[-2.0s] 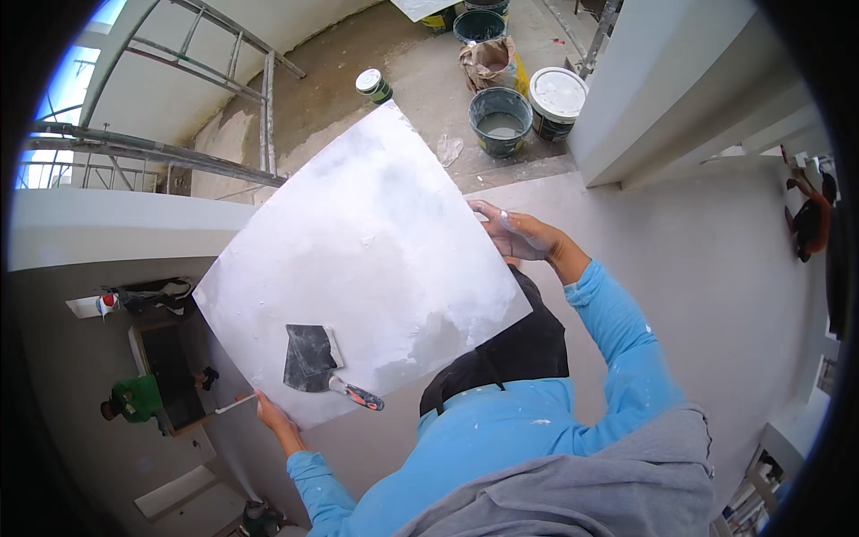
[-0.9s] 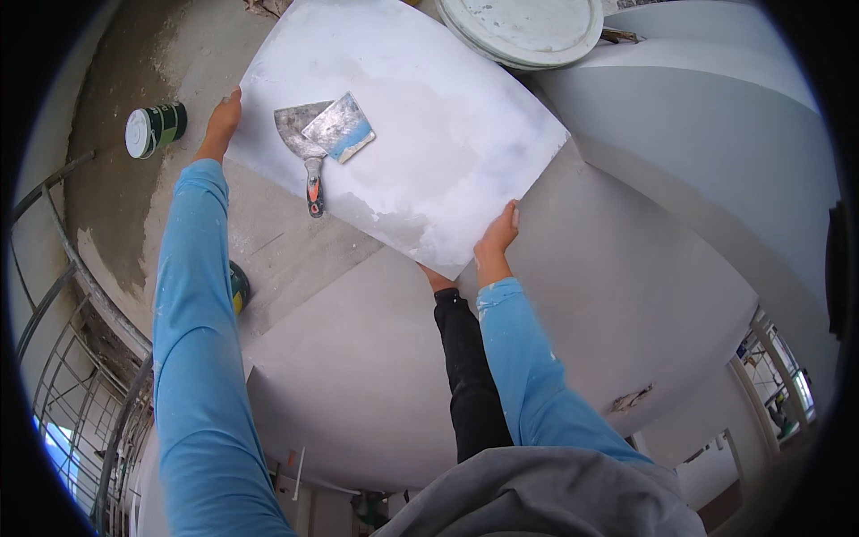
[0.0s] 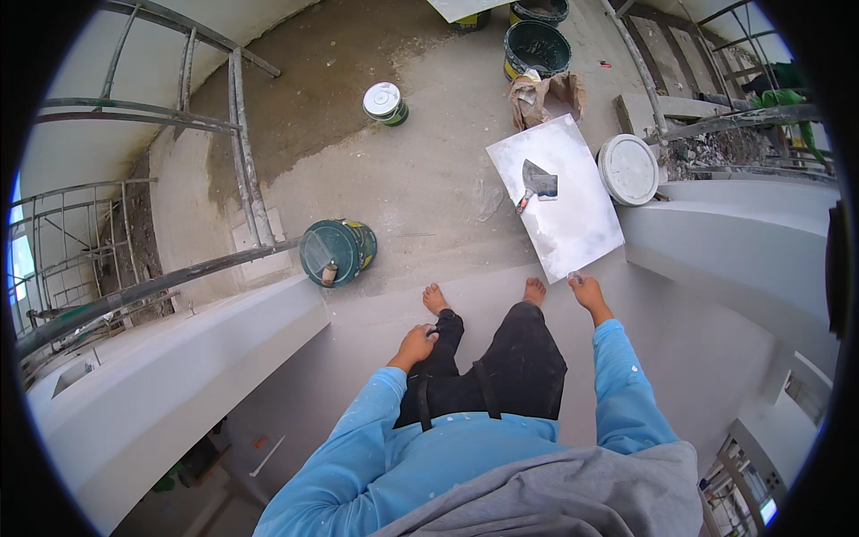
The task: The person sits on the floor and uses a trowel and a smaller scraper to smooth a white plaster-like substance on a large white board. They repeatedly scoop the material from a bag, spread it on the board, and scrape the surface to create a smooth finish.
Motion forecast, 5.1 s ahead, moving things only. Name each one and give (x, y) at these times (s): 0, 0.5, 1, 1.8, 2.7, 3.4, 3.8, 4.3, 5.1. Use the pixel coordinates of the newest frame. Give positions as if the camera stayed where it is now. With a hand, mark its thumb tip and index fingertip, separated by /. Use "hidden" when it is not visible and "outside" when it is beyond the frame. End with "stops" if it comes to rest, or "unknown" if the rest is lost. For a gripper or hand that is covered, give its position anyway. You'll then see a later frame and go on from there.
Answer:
large white board: (556, 196) (556, 196) (556, 196) (556, 196) (556, 196) (556, 196) (556, 196) (556, 196) (536, 184)
left hand: (437, 335)/(434, 329) (299, 250)/(301, 252) (345, 52)/(344, 54) outside (484, 120)/(490, 125) (467, 121)/(477, 126) (469, 114)/(479, 118) (517, 143)/(521, 140) (529, 130)/(536, 130)
right hand: (569, 276)/(572, 276) (552, 299)/(552, 305) (487, 71)/(491, 72) (376, 101)/(379, 102) (452, 207)/(453, 217) (454, 197)/(464, 207) (462, 213)/(463, 220) (526, 225)/(533, 218) (513, 203)/(521, 199)

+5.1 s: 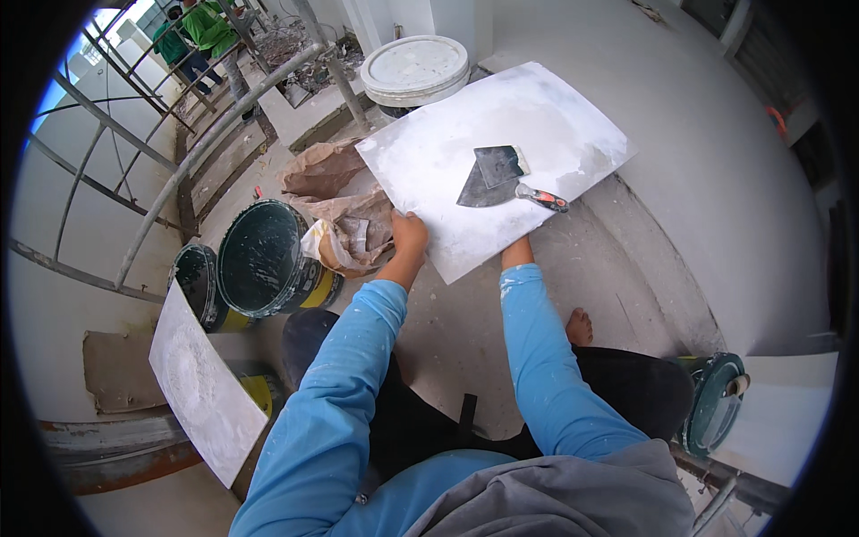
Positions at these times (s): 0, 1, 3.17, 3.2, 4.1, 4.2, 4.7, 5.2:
large white board: (494, 158) (546, 244) (523, 232) stops
small rectangular metal scraper: (499, 164) (499, 164) (499, 164) (499, 164) (499, 164) (499, 164) (499, 164) (504, 246)
left hand: (409, 212)/(400, 206) (416, 222)/(407, 214) (556, 398)/(561, 393) (556, 401)/(561, 395) (503, 375)/(511, 354) (503, 374)/(510, 356) (511, 366)/(517, 343) (483, 358)/(502, 346)
right hand: (529, 195)/(515, 188) (535, 293)/(523, 286) (709, 379)/(713, 370) (704, 396)/(707, 388) (667, 388)/(671, 388) (680, 396)/(674, 398) (670, 426)/(680, 414) (533, 283)/(523, 236)

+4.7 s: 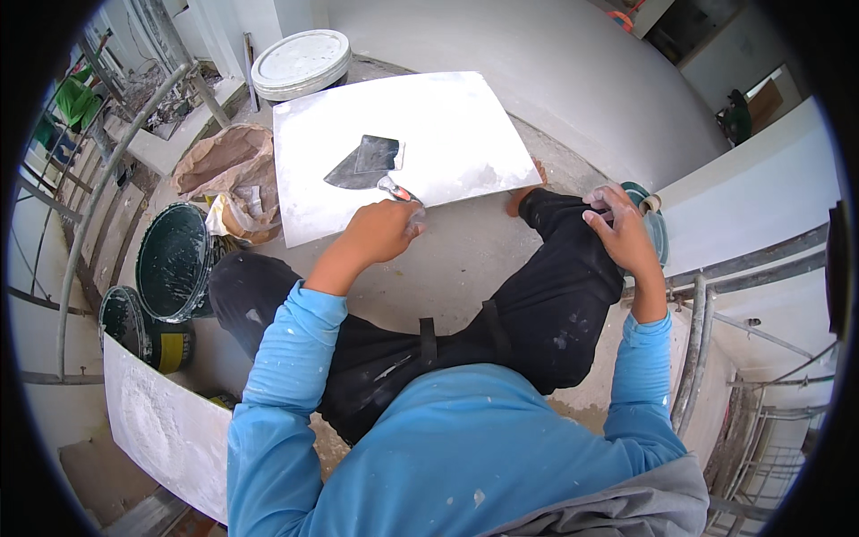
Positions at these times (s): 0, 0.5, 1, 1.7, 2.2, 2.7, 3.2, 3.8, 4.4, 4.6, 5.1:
wide putty knife with orange and black handle: (370, 176) (370, 176) (370, 176) (386, 148) (376, 168) (365, 190) (367, 194) (364, 186) stops
small rectangular metal scraper: (380, 153) (375, 153) (395, 124) (473, 101) (478, 141) (478, 142) (476, 144) (472, 140) (477, 142) (483, 142) (487, 145)
left hand: (419, 227)/(416, 211) (394, 240)/(406, 225) (394, 222)/(396, 203) (380, 187)/(369, 174) (359, 200)/(342, 186) (350, 217)/(337, 197) (352, 220)/(340, 200) (321, 196)/(315, 182) (186, 289)/(181, 299) (207, 287)/(202, 292) (230, 236)/(209, 225)
right hand: (589, 214)/(592, 202) (413, 173)/(390, 140) (417, 112)/(403, 110) (483, 91)/(484, 79) (484, 134)/(482, 118) (481, 134)/(483, 117) (479, 134)/(479, 119) (477, 131)/(481, 121) (488, 136)/(492, 130) (495, 135)/(500, 128) (494, 140)/(500, 131)

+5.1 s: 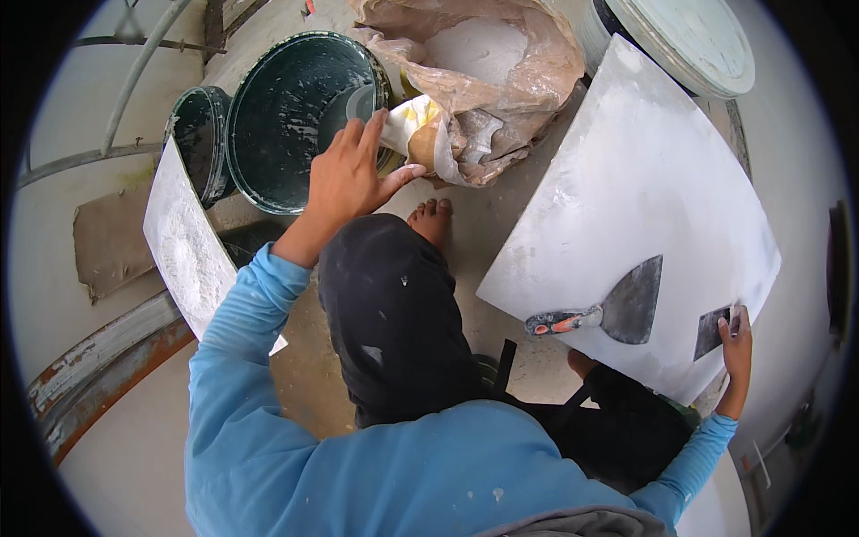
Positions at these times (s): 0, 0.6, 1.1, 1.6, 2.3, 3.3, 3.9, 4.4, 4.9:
tiny yellowish-brown insect: hidden hidden hidden (675, 518) (703, 461) (694, 443) (714, 412) (709, 406) (737, 385)
left hand: (403, 153)/(378, 108) (264, 92)/(299, 58) unknown
right hand: (721, 322)/(732, 311) (744, 323)/(764, 304) outside/(700, 519) (663, 504)/(688, 485) (690, 487)/(699, 454) (681, 470)/(683, 434) (703, 439)/(706, 398) (697, 429)/(700, 394) (728, 403)/(727, 376)

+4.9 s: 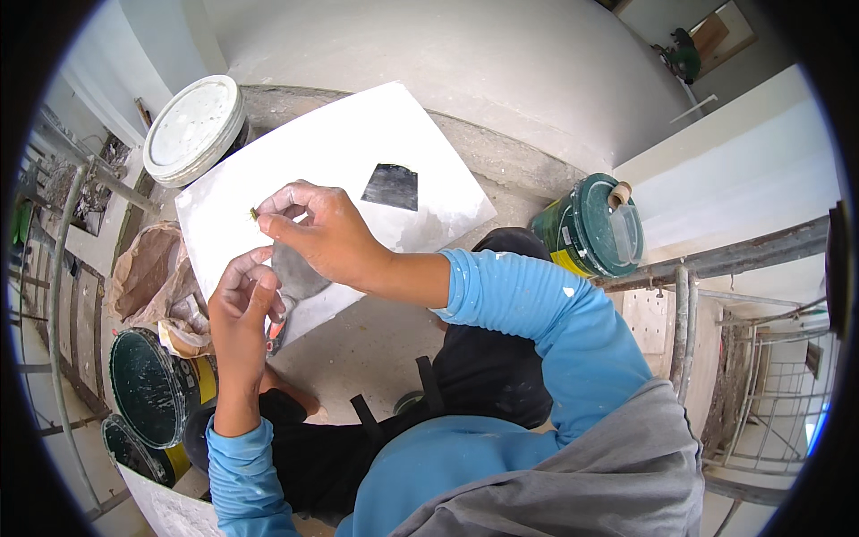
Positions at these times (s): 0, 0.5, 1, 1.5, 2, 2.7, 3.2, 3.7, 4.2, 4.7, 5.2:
tiny yellowish-brown insect: (255, 213) (327, 162) (339, 148) (342, 154) (341, 158) (329, 191) (331, 175) hidden hidden hidden hidden
left hand: (272, 272)/(272, 254) (293, 288)/(293, 284) (263, 261)/(267, 262) (255, 260)/(260, 266) (255, 260)/(258, 267) (270, 278)/(276, 277) (281, 313)/(280, 303) (275, 330)/(269, 324) (320, 373)/(317, 354) (311, 357)/(307, 340) (310, 382)/(305, 359)
right hand: (264, 222)/(261, 220) (334, 164)/(333, 170) (346, 150)/(347, 156) (348, 156)/(348, 160) (348, 159)/(351, 163) (337, 193)/(341, 195) (345, 180)/(348, 173) unknown

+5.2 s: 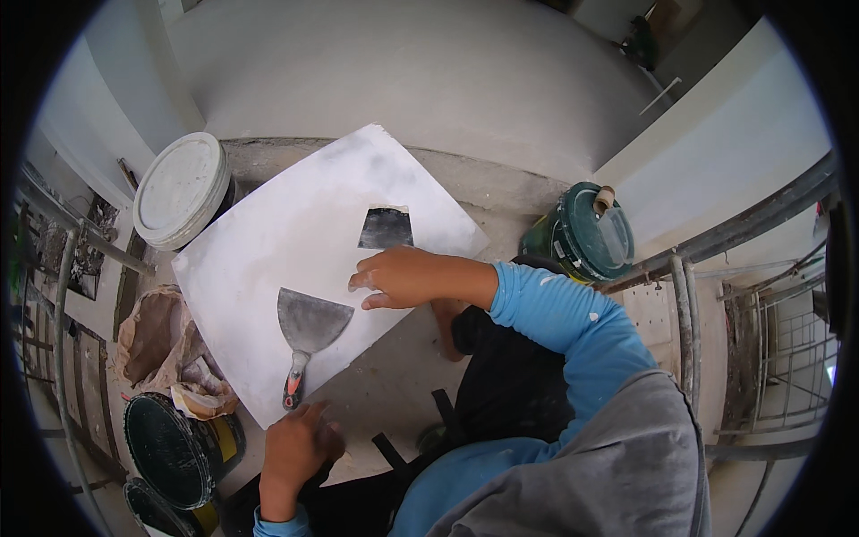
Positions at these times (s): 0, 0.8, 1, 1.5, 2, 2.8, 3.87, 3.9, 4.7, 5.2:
wide putty knife with orange and black handle: (307, 336) (307, 336) (307, 336) (307, 336) (306, 337) (249, 309) (149, 368) (148, 367) (150, 379) (150, 373)
small rectangular metal scraper: (387, 227) (387, 227) (387, 227) (387, 227) (387, 227) (390, 210) (360, 188) (350, 194) (395, 152) (307, 155)
left hand: (334, 429)/(326, 407) (322, 423)/(313, 398) (321, 418)/(311, 393) (327, 417)/(318, 392) (321, 406)/(313, 388) (254, 354)/(234, 350) (159, 408)/(158, 405) (159, 406)/(158, 404) (161, 422)/(159, 420) (157, 415)/(157, 414)
right hand: (369, 310)/(357, 290) (365, 311)/(352, 292) (367, 309)/(353, 291) (373, 310)/(357, 293) (378, 307)/(364, 290) (396, 234)/(402, 183) (351, 198)/(388, 163) (339, 207)/(373, 170) (381, 157)/(424, 141) (296, 169)/(324, 130)

